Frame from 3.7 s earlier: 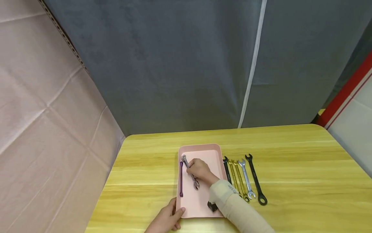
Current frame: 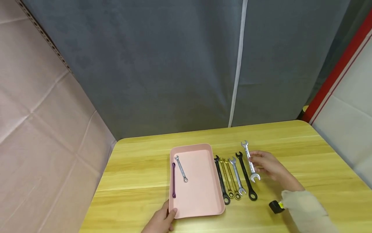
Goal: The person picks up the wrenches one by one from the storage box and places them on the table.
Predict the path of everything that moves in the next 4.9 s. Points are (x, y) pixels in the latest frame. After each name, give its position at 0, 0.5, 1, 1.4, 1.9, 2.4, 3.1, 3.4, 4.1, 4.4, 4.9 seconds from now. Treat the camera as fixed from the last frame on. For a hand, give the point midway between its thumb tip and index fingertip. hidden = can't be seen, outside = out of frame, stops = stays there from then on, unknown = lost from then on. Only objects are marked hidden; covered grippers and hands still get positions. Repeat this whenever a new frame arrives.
large silver open-end wrench: (250, 161) (253, 166) (255, 171) (253, 172) stops
right hand: (250, 158) (253, 164) (255, 168) (253, 169) (252, 170) (253, 170) (251, 162) (244, 156) (221, 148) (210, 151) (197, 154)

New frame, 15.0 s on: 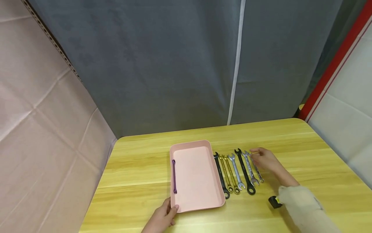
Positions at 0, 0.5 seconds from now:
right hand: (252, 154) (239, 150)

